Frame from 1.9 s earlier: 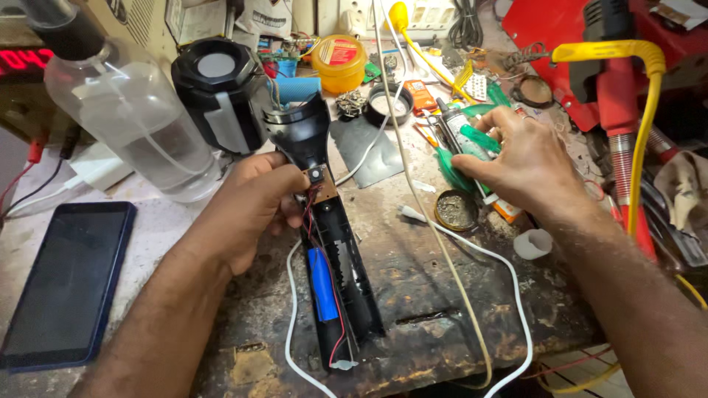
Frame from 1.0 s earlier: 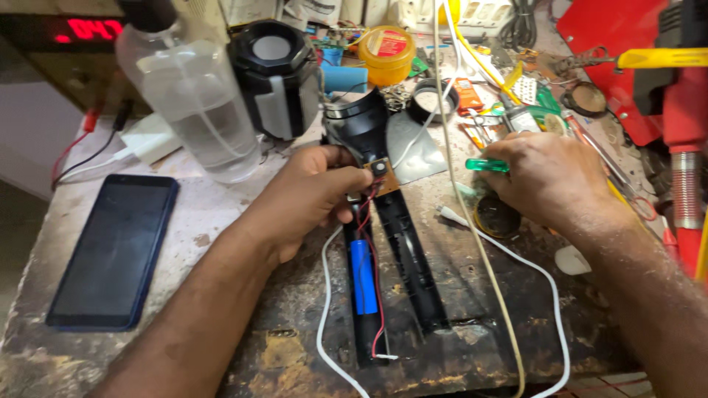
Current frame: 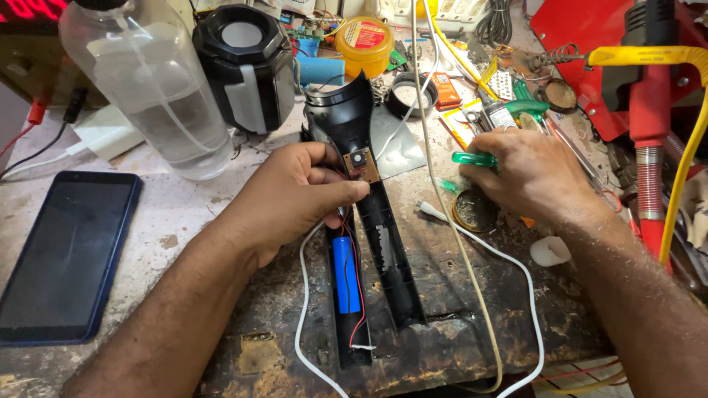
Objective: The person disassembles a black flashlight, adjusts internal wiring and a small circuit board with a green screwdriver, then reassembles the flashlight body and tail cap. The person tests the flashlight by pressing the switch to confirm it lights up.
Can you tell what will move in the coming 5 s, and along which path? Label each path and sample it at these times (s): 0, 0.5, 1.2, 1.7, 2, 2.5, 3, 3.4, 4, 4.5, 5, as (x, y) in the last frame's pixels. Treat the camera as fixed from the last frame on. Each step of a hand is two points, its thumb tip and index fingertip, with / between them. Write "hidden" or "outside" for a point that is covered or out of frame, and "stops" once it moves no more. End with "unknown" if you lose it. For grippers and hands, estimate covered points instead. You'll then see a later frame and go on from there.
green screwdriver: (473, 160) (397, 185) (387, 194) (383, 204) (400, 191) (409, 186) (468, 150) (449, 163) (440, 165) (399, 171) (383, 190)
black flashlight shell half with switch board: (371, 205) (371, 214) (384, 218) (386, 219) (386, 215) (388, 214) (387, 209) (387, 211) (388, 210) (384, 211) (371, 216)
silver flashlight reflector cone: hidden (304, 121) (306, 126) (307, 127) (307, 127) (309, 126) (308, 126) (309, 126) (309, 127) (305, 128) (288, 130)
left hand: (365, 190)/(364, 177) (355, 199)/(366, 181) (358, 197)/(357, 185) (361, 195)/(360, 183) (363, 195)/(360, 183) (364, 194)/(357, 182) (364, 195)/(357, 184) (364, 194)/(357, 184) (366, 194)/(358, 183) (358, 190)/(359, 189) (365, 165)/(340, 199)
right hand: (461, 173)/(476, 157) (376, 193)/(378, 178) (385, 196)/(375, 177) (390, 203)/(365, 178) (393, 195)/(377, 174) (389, 197)/(389, 179) (443, 160)/(498, 101) (433, 174)/(492, 140) (420, 170)/(480, 139) (404, 188)/(425, 144) (385, 207)/(387, 161)

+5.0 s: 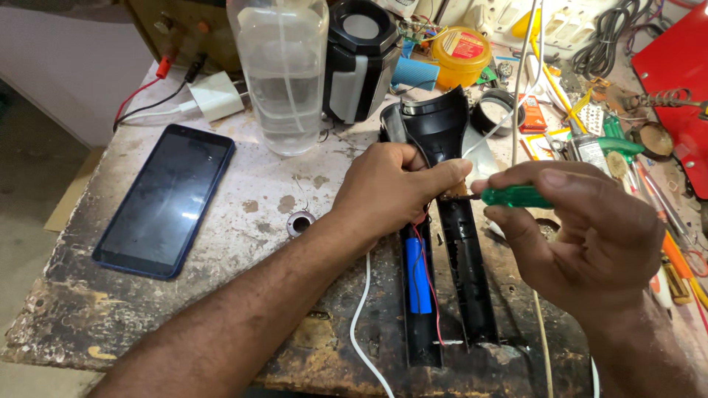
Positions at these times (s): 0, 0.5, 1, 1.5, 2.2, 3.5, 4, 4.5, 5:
green screwdriver: (507, 197) (513, 190) (510, 201) (522, 194) (529, 194) (505, 219) (587, 129) (500, 171) (500, 171)
black flashlight shell half with switch board: (458, 221) (463, 224) (455, 226) (452, 228) (454, 229) (456, 239) (467, 234) (462, 234) (469, 222)
black flashlight shell half with blue battery: (416, 243) (416, 247) (420, 244) (419, 245) (421, 244) (422, 250) (424, 254) (423, 254) (431, 255)
silver flashlight reflector cone: (394, 122) (396, 122) (400, 122) (396, 123) (400, 122) (408, 126) (415, 130) (414, 130) hidden
left hand: (465, 169)/(427, 198) (472, 174)/(420, 200) (470, 176)/(443, 194) (471, 178)/(437, 193) (476, 179)/(439, 194) (472, 187)/(449, 198) (477, 172)/(446, 206) (469, 180)/(448, 201) (471, 173)/(455, 195)
right hand: (493, 215)/(533, 169) (530, 193)/(548, 159) (528, 201)/(550, 168) (543, 206)/(570, 148) (529, 202)/(576, 125) (491, 230)/(519, 195) (560, 149)/(598, 91) (535, 157)/(540, 133) (485, 202)/(480, 149)

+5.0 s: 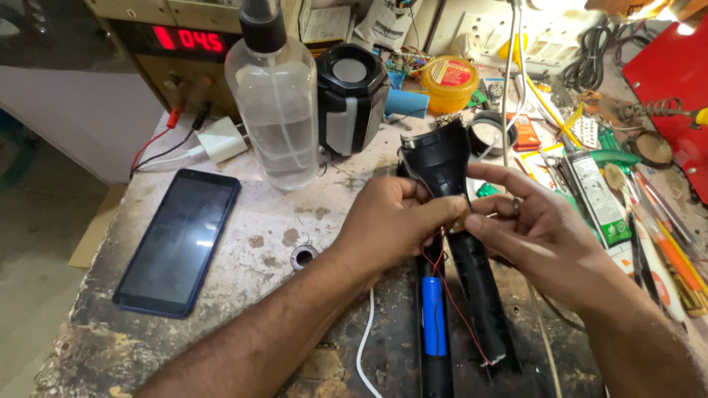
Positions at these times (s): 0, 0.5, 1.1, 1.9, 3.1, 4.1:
black flashlight shell half with switch board: (465, 245) (462, 252) (472, 253) (474, 255) (471, 262) (473, 271)
small white switch cap: hidden hidden (430, 228) (429, 227) (472, 212) (480, 222)
left hand: (461, 201)/(450, 221) (460, 205)/(445, 230) (423, 185)/(415, 189) (435, 238)/(423, 222) (420, 205)/(410, 177) (417, 195)/(428, 181)
right hand: (478, 226)/(472, 175) (475, 229)/(466, 182) (483, 225)/(480, 176) (485, 234)/(494, 152) (483, 224)/(479, 206) (485, 228)/(487, 224)

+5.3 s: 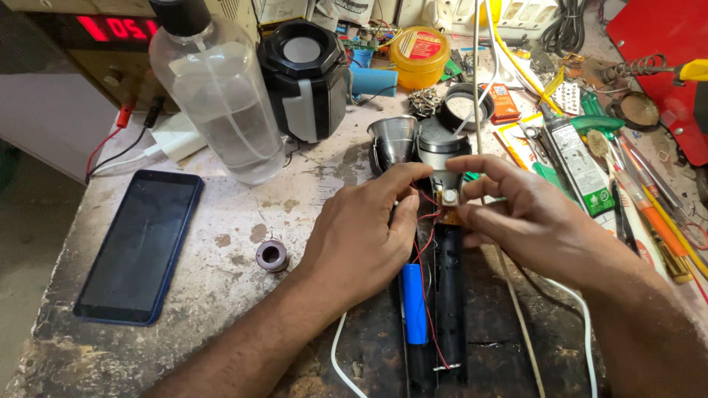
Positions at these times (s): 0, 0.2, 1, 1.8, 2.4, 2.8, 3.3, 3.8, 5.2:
black flashlight shell half with switch board: (449, 249) (447, 247) (436, 244) (445, 237) (462, 230) (455, 224) (453, 222) (452, 226) (465, 219)
black flashlight shell half with blue battery: (412, 269) (412, 269) (412, 269) (412, 269) (413, 264) (407, 257) (398, 250) (410, 247) (403, 241)
silver flashlight reflector cone: (395, 140) (395, 140) (395, 140) (389, 148) (386, 152) (375, 138) (366, 121) (348, 118) (376, 90)
small white switch cap: (449, 197) (445, 194) (424, 191) (425, 187) (435, 186) (441, 185) (447, 179) (438, 182) (458, 169)
left hand: (414, 202)/(424, 172) (414, 200)/(427, 175) (428, 204)/(425, 179) (434, 201)/(427, 152) (405, 197)/(355, 148) (397, 203)/(368, 163) (391, 172)/(354, 126) (367, 140)/(357, 137) (401, 154)/(404, 147)
right hand: (462, 207)/(442, 170) (464, 188)/(445, 179) (453, 213)/(459, 136) (451, 198)/(432, 143) (450, 183)/(425, 167) (454, 179)/(429, 154) (458, 178)/(436, 135) (444, 184)/(436, 132) (483, 153)/(446, 122)

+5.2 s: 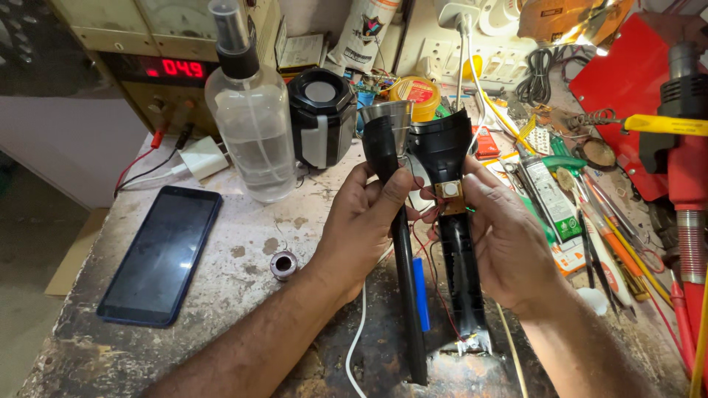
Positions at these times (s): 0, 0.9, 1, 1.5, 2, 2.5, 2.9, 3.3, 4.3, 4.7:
black flashlight shell half with switch board: (456, 230) (446, 225) (443, 226) (446, 229) (446, 225) (435, 236) (423, 243) (427, 255) (440, 265) (465, 276)
black flashlight shell half with blue battery: (404, 249) (396, 243) (398, 240) (415, 235) (407, 226) (422, 232) (417, 237) (417, 247) (429, 249) (458, 254)
silver flashlight reflector cone: (389, 124) (384, 113) (383, 114) (397, 109) (401, 102) (435, 93) (425, 106) (412, 109) (399, 121) (400, 130)
small white switch cap: (450, 189) (445, 179) (438, 178) hidden hidden hidden hidden hidden hidden hidden
left hand: (404, 175)/(404, 171) (396, 166)/(399, 163) (393, 164)/(404, 162) (399, 164)/(416, 164) (397, 173)/(407, 152) (419, 183)/(400, 147) (422, 188)/(393, 156) (419, 182)/(393, 168) (419, 188)/(405, 187) (398, 181)/(380, 179)
right hand: (470, 175)/(440, 151) (460, 181)/(432, 156) (459, 188)/(431, 152) (456, 197)/(442, 151) (460, 193)/(457, 145) (452, 197)/(443, 157) (436, 208)/(438, 159) (433, 207)/(425, 163) (439, 213)/(428, 167) (428, 237)/(423, 170)

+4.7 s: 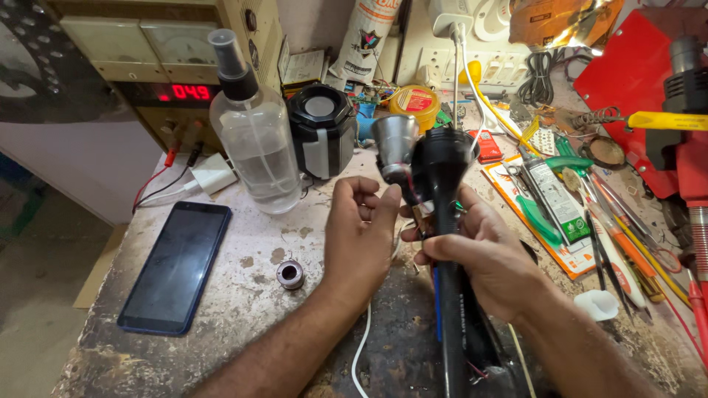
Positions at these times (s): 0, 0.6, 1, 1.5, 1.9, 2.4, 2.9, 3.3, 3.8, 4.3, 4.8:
black flashlight shell half with switch board: (465, 282) (425, 237) (422, 243) (427, 246) (427, 247) (428, 247) (426, 248) (414, 255) (405, 263) stops
black flashlight shell half with blue battery: (448, 260) (438, 239) (431, 245) (452, 237) (441, 243) (439, 255) stops
silver flashlight reflector cone: (395, 142) (392, 135) (380, 136) (383, 133) (386, 135) (396, 139) (399, 140) (404, 140) (422, 148) stops
small white switch cap: hidden hidden hidden hidden hidden (423, 201) (423, 201) (415, 203) (417, 212) stops
left hand: (396, 191)/(379, 189) (403, 205)/(416, 193) (400, 194)/(412, 195) (409, 195)/(423, 200) (414, 199)/(422, 195) (416, 211)/(425, 204) (416, 218)/(426, 202) (405, 217)/(418, 202) (425, 222)/(425, 219) (418, 223)/(423, 216) (413, 222)/(425, 218)
right hand: (426, 245)/(420, 179) (444, 214)/(423, 192) (436, 208)/(411, 204) (456, 199)/(433, 192) (439, 211)/(422, 204) (431, 189)/(429, 178) (422, 182)/(423, 154) (418, 191)/(412, 167) (437, 142)/(442, 120) (427, 145)/(436, 106) (432, 208)/(425, 201)

